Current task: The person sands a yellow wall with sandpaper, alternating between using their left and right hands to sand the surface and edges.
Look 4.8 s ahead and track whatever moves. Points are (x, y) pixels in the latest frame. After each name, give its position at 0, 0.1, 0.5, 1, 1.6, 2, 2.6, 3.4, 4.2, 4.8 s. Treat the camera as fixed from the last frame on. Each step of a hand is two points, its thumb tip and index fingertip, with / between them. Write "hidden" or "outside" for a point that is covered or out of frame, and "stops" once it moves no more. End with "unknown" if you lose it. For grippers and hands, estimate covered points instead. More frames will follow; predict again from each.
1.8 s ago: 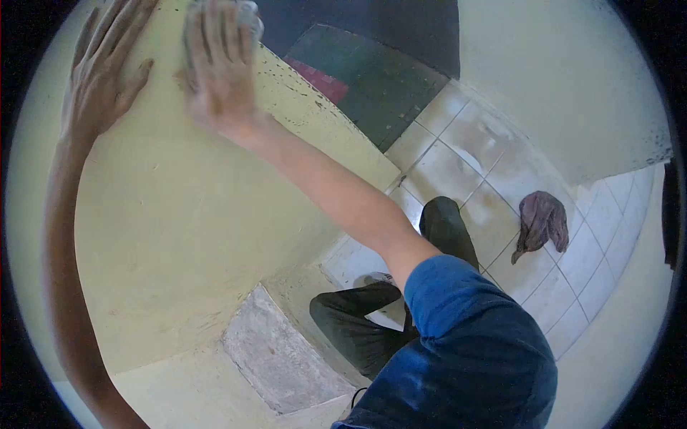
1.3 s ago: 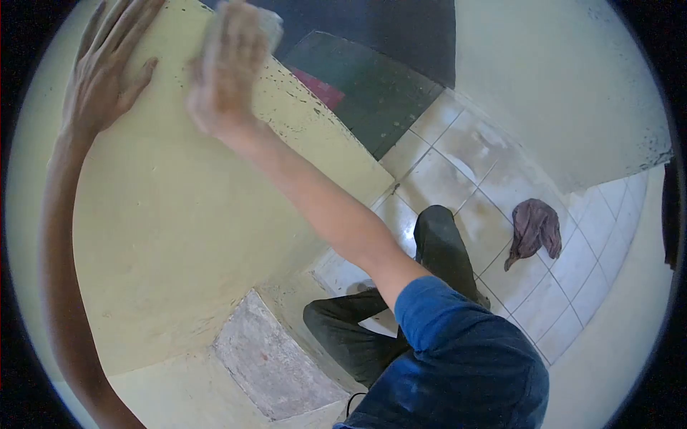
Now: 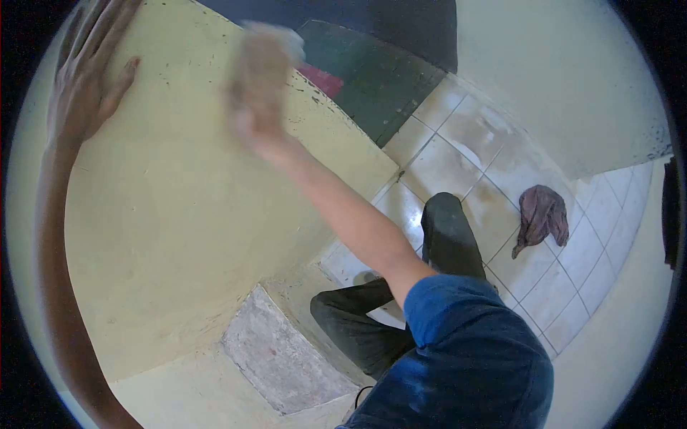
sandpaper sheet: (273, 47) (341, 104) (256, 23) (246, 31) (262, 31) (369, 123) (372, 131) outside (306, 75) (341, 132)
left hand: (125, 44)/outside (124, 43)/outside (113, 50)/outside (115, 51)/(127, 1) (145, 59)/outside (147, 57)/outside (125, 56)/(141, 1) (121, 48)/outside unknown
right hand: (236, 90)/(249, 44) (320, 113)/(336, 89) (214, 69)/(234, 7) (203, 82)/(223, 18) (237, 78)/(255, 22) (356, 124)/(365, 110) (358, 128)/(374, 119) (164, 50)/outside (275, 99)/(293, 61) (319, 135)/(343, 120)

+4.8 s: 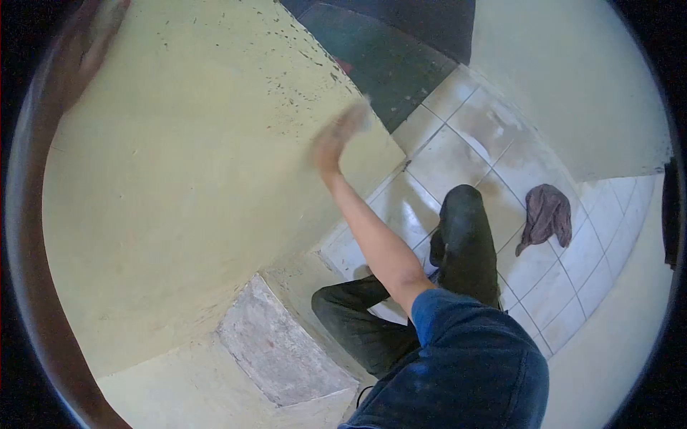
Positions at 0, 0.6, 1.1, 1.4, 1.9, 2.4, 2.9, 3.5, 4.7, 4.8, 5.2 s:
sandpaper sheet: (357, 115) (348, 128) (309, 113) (389, 193) (359, 325) (370, 294) (409, 246) (399, 271) (313, 132) (329, 131) (341, 140)
black plastic stool: (415, 313) (415, 313) (415, 313) (415, 313) (415, 313) (415, 313) (432, 275) (424, 273) (413, 277) stops
right hand: (333, 117)/(360, 102) (325, 116)/(356, 101) (288, 144)/(296, 106) (380, 201)/(377, 178) (363, 316)/(360, 305) (413, 283)/(415, 277) (404, 308)/(407, 309) (376, 275)/(379, 275) (300, 142)/(313, 114) (304, 140)/(325, 114) (319, 138)/(338, 121)

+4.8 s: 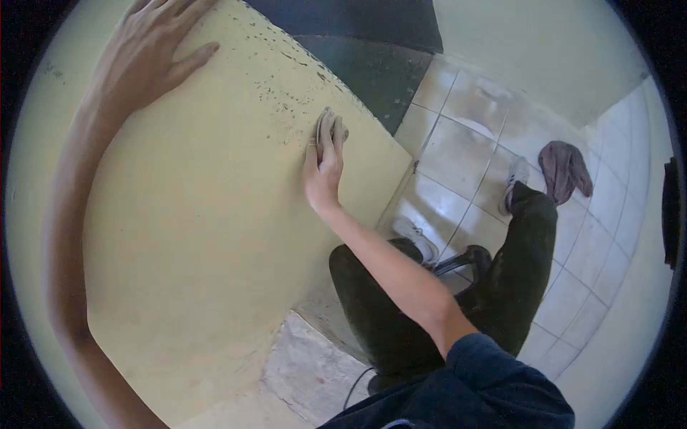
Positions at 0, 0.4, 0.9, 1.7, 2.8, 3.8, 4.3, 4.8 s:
sandpaper sheet: (331, 131) (345, 141) (282, 99) (259, 94) (330, 134) (326, 76) (317, 65) (277, 32)
left hand: (212, 47)/outside (199, 32)/outside (199, 30)/outside (225, 40)/outside (220, 6)/outside (192, 16)/outside stops
right hand: (307, 146)/(322, 114) (322, 144)/(337, 123) (256, 132)/(271, 88) (239, 130)/(241, 87) (302, 129)/(323, 107) (298, 89)/(323, 64) (283, 87)/(306, 54) (258, 67)/(276, 25)

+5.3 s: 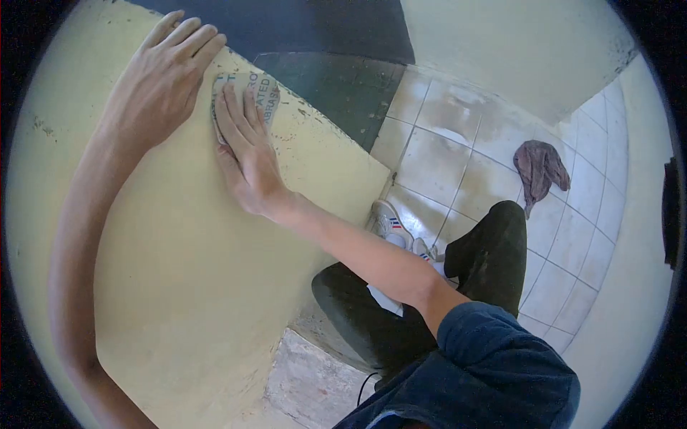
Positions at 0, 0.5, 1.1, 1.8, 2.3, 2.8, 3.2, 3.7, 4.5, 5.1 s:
sandpaper sheet: (246, 103) (335, 146) (337, 133) (294, 101) (254, 134) (269, 163) (338, 186) (351, 165) (357, 184) (349, 176)
left hand: (188, 62)/(214, 31) (202, 61)/(217, 33) (203, 62)/(216, 37) (195, 61)/(222, 30) (190, 60)/(220, 29) (103, 197)/(112, 136) (84, 245)/(63, 190) (84, 249)/(64, 204) (198, 242)/(178, 201) (333, 202)/(361, 171)
right hand: (238, 139)/(243, 92) (322, 150)/(339, 129) (320, 138)/(334, 115) (266, 126)/(285, 87) (240, 166)/(259, 123) (241, 193)/(256, 154) (323, 180)/(338, 166) (295, 178)/(310, 152) (370, 206)/(360, 197) (420, 202)/(416, 186)

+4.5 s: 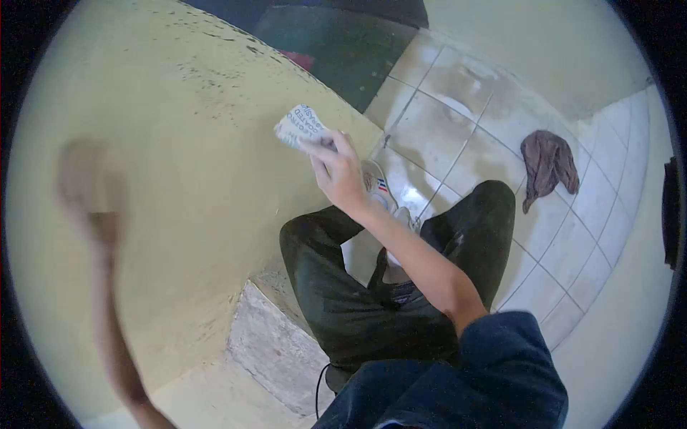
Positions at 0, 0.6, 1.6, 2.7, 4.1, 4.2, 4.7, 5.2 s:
sandpaper sheet: (302, 129) (291, 118) (275, 112) (293, 114) (274, 110) (260, 108) (301, 119) (283, 115)
left hand: (123, 177)/(107, 139) (271, 146)/(304, 113) (280, 134)/(300, 112) (293, 133)/(312, 111) (284, 124)/(298, 102) (264, 124)/(281, 100) (305, 138)/(321, 117) (289, 134)/(296, 109)
right hand: (316, 155)/(303, 144) (378, 159)/(376, 139) (396, 181)/(399, 163) (385, 176)/(390, 163) (412, 182)/(416, 166) (413, 180)/(417, 163) (414, 178)/(420, 164) (392, 186)/(397, 168)

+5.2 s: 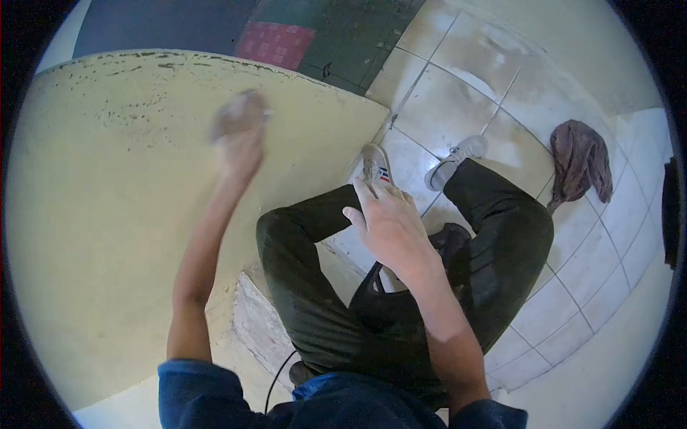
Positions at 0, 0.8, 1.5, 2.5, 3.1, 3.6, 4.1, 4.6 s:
sandpaper sheet: (242, 115) (300, 73) (279, 85) (232, 77) (276, 86) (235, 223) (293, 139) (275, 126)
left hand: (249, 136)/(257, 106) (304, 97)/(324, 74) (274, 112)/(291, 91) (234, 102)/(255, 74) (280, 113)/(299, 86) (223, 236)/(228, 219) (50, 172)/(34, 149) unknown
right hand: (351, 208)/(364, 181) (374, 206)/(390, 175) (386, 216)/(401, 186) (375, 206)/(389, 174) (340, 205)/(356, 177) (231, 239)/(228, 206) (280, 136)/(293, 118) (252, 122)/(273, 99)

